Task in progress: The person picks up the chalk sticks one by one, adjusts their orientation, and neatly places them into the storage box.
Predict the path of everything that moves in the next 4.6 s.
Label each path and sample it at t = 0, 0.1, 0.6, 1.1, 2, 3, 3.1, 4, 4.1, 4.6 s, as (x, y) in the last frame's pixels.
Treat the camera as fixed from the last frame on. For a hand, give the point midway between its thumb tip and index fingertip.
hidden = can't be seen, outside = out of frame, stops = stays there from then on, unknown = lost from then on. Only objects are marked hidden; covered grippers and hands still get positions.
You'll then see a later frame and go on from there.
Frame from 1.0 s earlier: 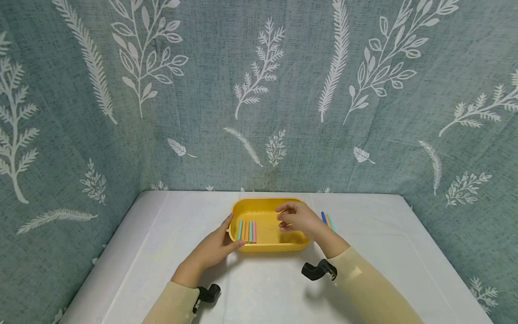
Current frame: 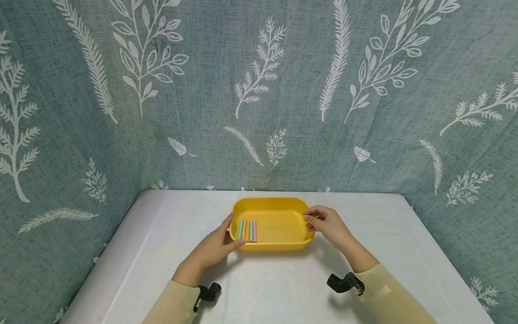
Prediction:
right hand: (297, 215) (301, 215) (319, 215) (327, 215) (323, 214) (325, 218) (326, 218) (330, 211) (330, 210) (326, 204)

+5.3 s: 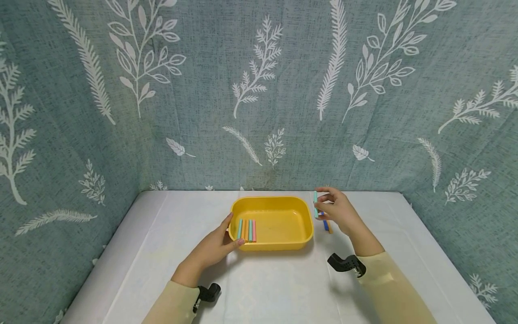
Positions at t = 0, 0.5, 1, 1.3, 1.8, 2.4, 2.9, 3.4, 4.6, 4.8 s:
mint green chalk stick: (316, 204) (299, 205) (279, 210) (268, 217) (262, 223) (262, 227) (261, 229) (258, 231) stops
right hand: (307, 196) (290, 197) (271, 203) (260, 210) (254, 216) (253, 222) (252, 224) (252, 223) (254, 218) (255, 216)

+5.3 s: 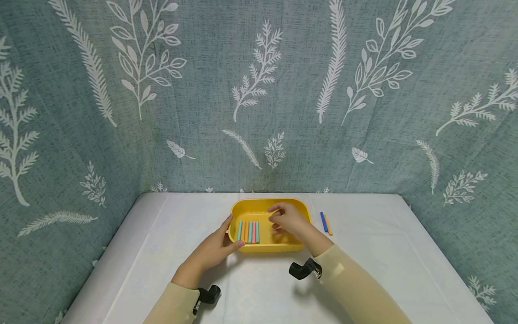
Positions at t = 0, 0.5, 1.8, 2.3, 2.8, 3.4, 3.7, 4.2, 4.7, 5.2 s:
right hand: (262, 214) (271, 214) (310, 216) (319, 218) (322, 218) (318, 220) (320, 222) (324, 226) (325, 221) (328, 211)

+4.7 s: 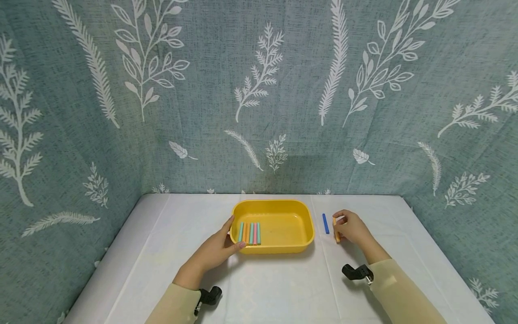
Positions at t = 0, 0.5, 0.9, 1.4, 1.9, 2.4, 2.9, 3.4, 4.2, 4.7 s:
orange chalk stick: (336, 229) (337, 220) (332, 217) (319, 211) (302, 209) (286, 213) (272, 222) (268, 229) (266, 232) (262, 234)
right hand: (326, 221) (329, 211) (324, 206) (311, 201) (294, 201) (279, 204) (264, 215) (259, 221) stops

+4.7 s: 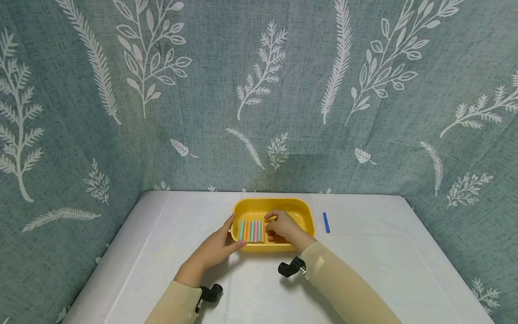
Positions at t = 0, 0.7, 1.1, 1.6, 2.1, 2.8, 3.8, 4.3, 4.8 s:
right hand: (258, 223) (261, 218) (265, 217) (279, 214) (297, 214) (320, 214) stops

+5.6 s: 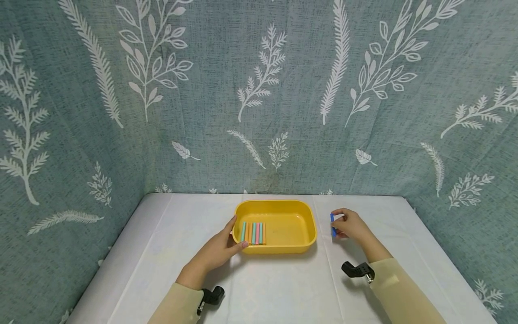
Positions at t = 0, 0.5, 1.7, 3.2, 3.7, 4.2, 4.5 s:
dark blue chalk stick: (333, 226) (333, 221) (304, 214) (272, 228) (272, 231) stops
right hand: (324, 219) (325, 214) (296, 206) (264, 222) (263, 225) stops

